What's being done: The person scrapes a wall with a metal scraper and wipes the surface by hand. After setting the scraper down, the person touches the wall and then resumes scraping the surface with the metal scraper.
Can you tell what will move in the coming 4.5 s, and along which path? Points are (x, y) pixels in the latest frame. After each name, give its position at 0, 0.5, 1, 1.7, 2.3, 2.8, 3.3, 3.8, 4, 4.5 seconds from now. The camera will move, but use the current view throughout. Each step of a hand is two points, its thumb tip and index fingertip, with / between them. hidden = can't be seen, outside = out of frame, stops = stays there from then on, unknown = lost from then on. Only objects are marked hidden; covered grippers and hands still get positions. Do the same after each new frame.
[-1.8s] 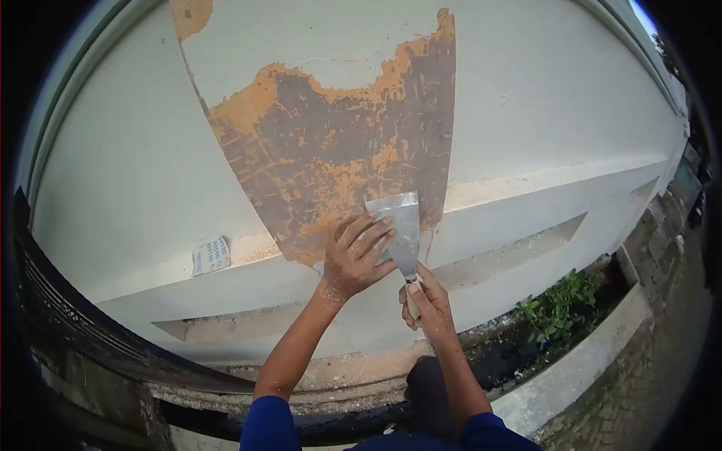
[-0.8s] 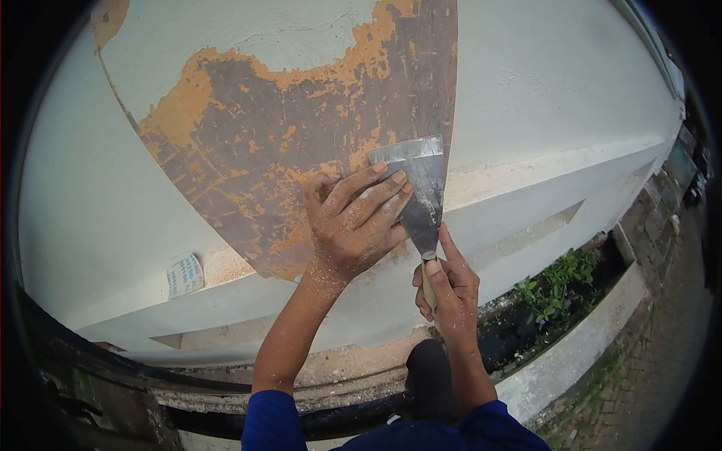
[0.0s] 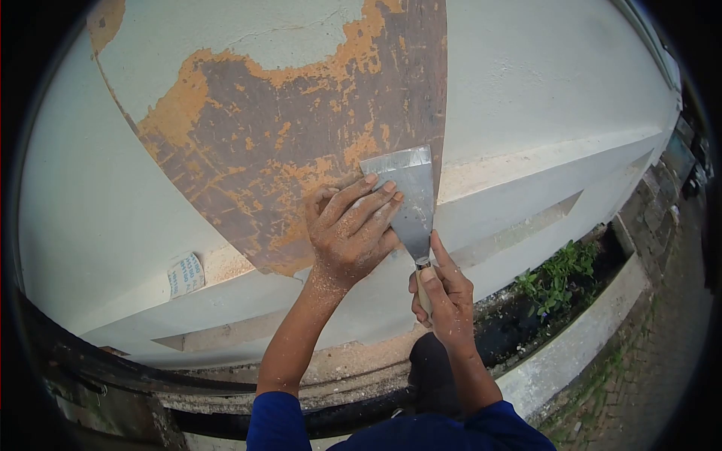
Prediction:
metal scraper with wooden handle: (413, 218) (411, 205) (409, 224) (377, 239) (371, 251) (362, 238) (355, 228) (352, 226) (346, 198) (358, 220)
left hand: (384, 216)/(399, 203) (391, 207)/(393, 194) (386, 223)/(396, 212) (367, 238)/(361, 231) (353, 247)/(357, 240) (345, 229)/(343, 224) (332, 213)/(334, 215) (322, 216)/(335, 209) (314, 192)/(326, 183) (345, 207)/(337, 197)
right hand: (423, 267)/(428, 231) (422, 261)/(428, 221) (419, 273)/(426, 236) (385, 294)/(396, 253) (379, 298)/(392, 261) (368, 293)/(382, 253) (363, 286)/(377, 240) (361, 284)/(374, 237) (361, 262)/(374, 212) (370, 276)/(381, 228)

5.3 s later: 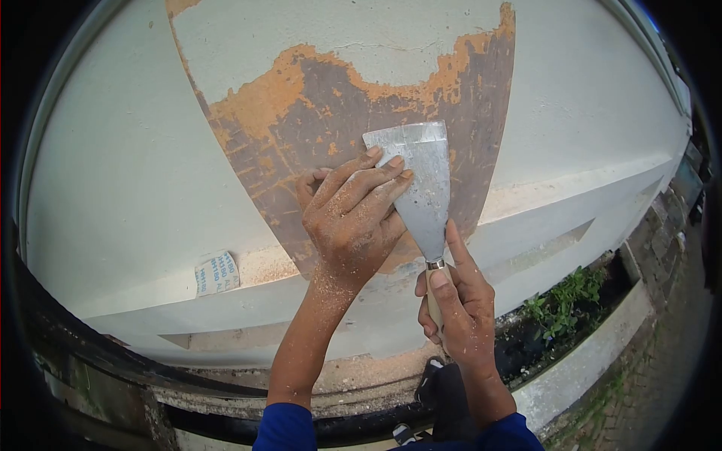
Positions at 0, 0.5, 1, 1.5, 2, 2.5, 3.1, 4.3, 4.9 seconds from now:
metal scraper with wooden handle: (425, 211) (433, 224) (466, 182) (468, 180) (458, 203) (449, 168) (433, 175) (478, 193) (472, 190)
left hand: (411, 205)/(411, 190) (419, 213)/(415, 201) (443, 162)/(447, 156) (437, 160)/(450, 154) (428, 182)/(440, 171) (414, 143)/(429, 133) (403, 149)/(411, 141) (448, 170)/(461, 165) (437, 162)/(451, 152)
right hand: (438, 275)/(446, 231) (445, 277)/(451, 233) (481, 241)/(482, 199) (483, 240)/(484, 198) (472, 257)/(476, 211) (462, 238)/(469, 188) (443, 245)/(454, 192) (490, 248)/(492, 205) (483, 248)/(486, 199)

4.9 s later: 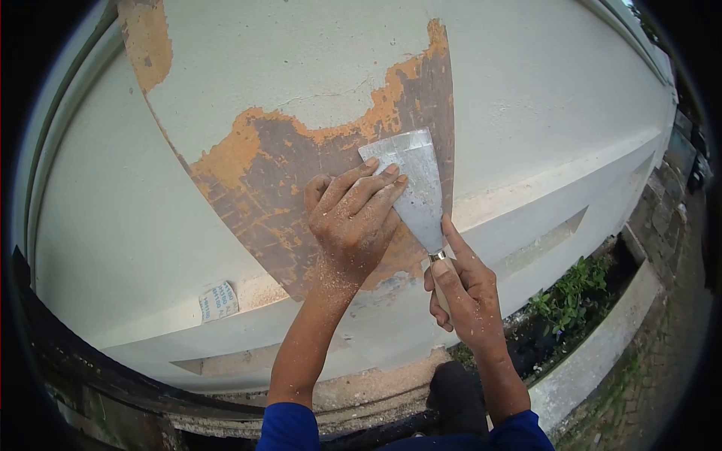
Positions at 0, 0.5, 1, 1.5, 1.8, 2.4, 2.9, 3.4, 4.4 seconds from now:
metal scraper with wooden handle: (422, 210) (407, 177) (407, 207) (396, 203) (394, 196) (430, 194) (432, 208) (435, 214) (438, 213)
left hand: (387, 188)/(397, 178) (373, 159)/(385, 152) (372, 184)/(383, 179) (356, 179)/(371, 175) (364, 177)/(373, 169) (398, 180)/(411, 172) (397, 190)/(411, 181) (397, 186)/(411, 183) (407, 198)/(418, 190)
right hand: (436, 261)/(439, 215) (424, 242)/(430, 192) (420, 261)/(426, 212) (414, 269)/(420, 218) (413, 259)/(422, 207) (448, 254)/(452, 211) (448, 258)/(451, 216) (451, 265)/(454, 222) (454, 263)/(459, 222)

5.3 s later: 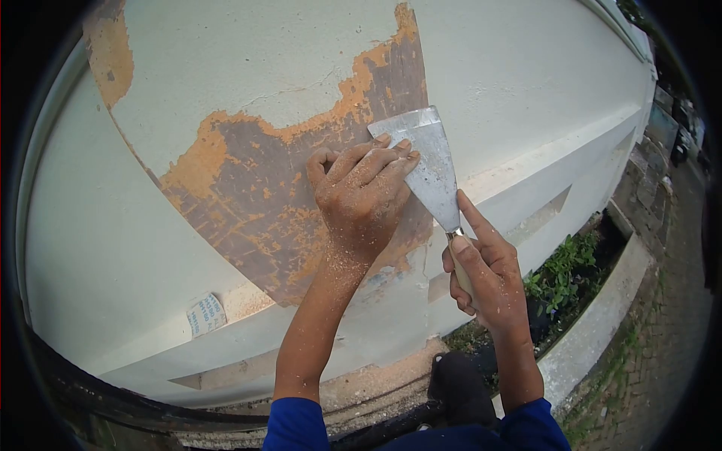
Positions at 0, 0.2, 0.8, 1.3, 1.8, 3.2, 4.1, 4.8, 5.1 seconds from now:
metal scraper with wooden handle: (435, 187) (433, 177) (425, 172) (418, 171) (415, 195) (365, 175) (352, 196) (346, 202) (351, 203)
left hand: (400, 169)/(412, 160) (400, 156)/(410, 146) (391, 154)/(401, 146) (379, 153)/(390, 141) (369, 168)/(385, 163) (320, 151)/(336, 146) (307, 164)/(321, 165) (306, 171)/(319, 175) (315, 169)/(324, 174)
right hand: (457, 237)/(456, 195) (458, 234)/(457, 191) (450, 231)/(450, 186) (443, 230)/(443, 181) (435, 250)/(437, 200) (392, 248)/(399, 188) (371, 266)/(381, 202) (365, 272)/(377, 211) (369, 269)/(381, 210)

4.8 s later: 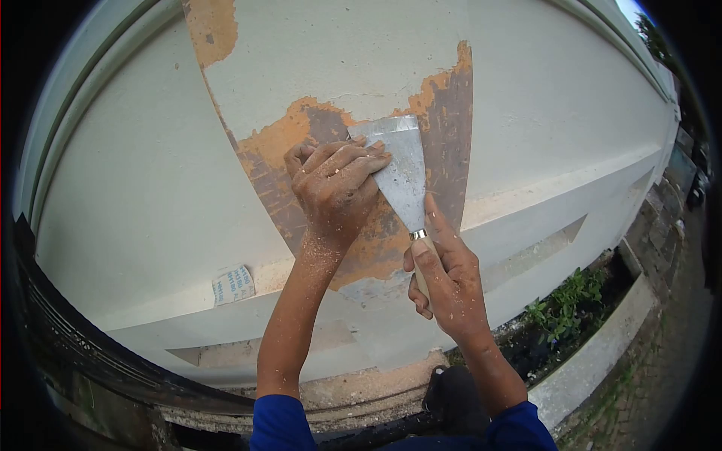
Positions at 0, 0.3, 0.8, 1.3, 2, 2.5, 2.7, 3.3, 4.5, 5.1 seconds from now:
metal scraper with wooden handle: (405, 191) (409, 192) (412, 183) (409, 181) (420, 177) (427, 187) (431, 189) (430, 196) (447, 188) (451, 182)
left hand: (374, 161)/(386, 166) (381, 161)/(390, 165) (383, 155)/(393, 155) (378, 149)/(389, 151) (399, 182)/(408, 153) (408, 189)/(416, 162) (407, 184)/(418, 158) (401, 184)/(414, 164) (421, 177)/(434, 161) (425, 167)/(440, 153)
right hand: (416, 246)/(426, 203) (419, 245)/(429, 202) (423, 236)/(433, 191) (417, 235)/(428, 190) (431, 229)/(438, 188) (438, 236)/(447, 194) (441, 241)/(449, 199) (440, 243)/(447, 202) (458, 235)/(461, 197) (464, 228)/(466, 193)

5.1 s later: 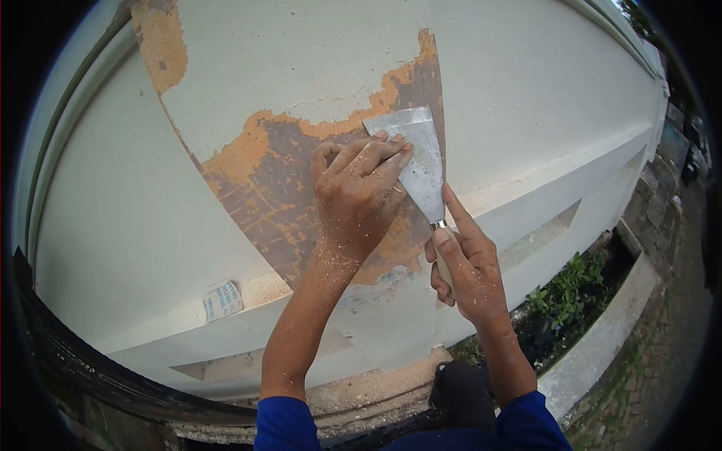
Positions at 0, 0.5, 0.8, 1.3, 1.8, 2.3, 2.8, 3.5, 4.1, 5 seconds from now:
metal scraper with wooden handle: (423, 183) (425, 159) (429, 161) (431, 182) (424, 158) (436, 175) (437, 157) (436, 171) (430, 158) (442, 152)
left hand: (394, 169)/(408, 152) (393, 148)/(409, 125) (400, 148)/(413, 128) (401, 171)/(415, 155) (392, 144)/(406, 124) (408, 163)/(421, 142) (398, 141)/(418, 123) (402, 154)/(419, 137) (399, 138)/(414, 119) (405, 136)/(424, 119)
right hand: (439, 232)/(442, 193) (443, 213)/(444, 173) (446, 212)/(449, 174) (446, 227)/(449, 186) (443, 213)/(445, 170) (453, 220)/(456, 178) unknown

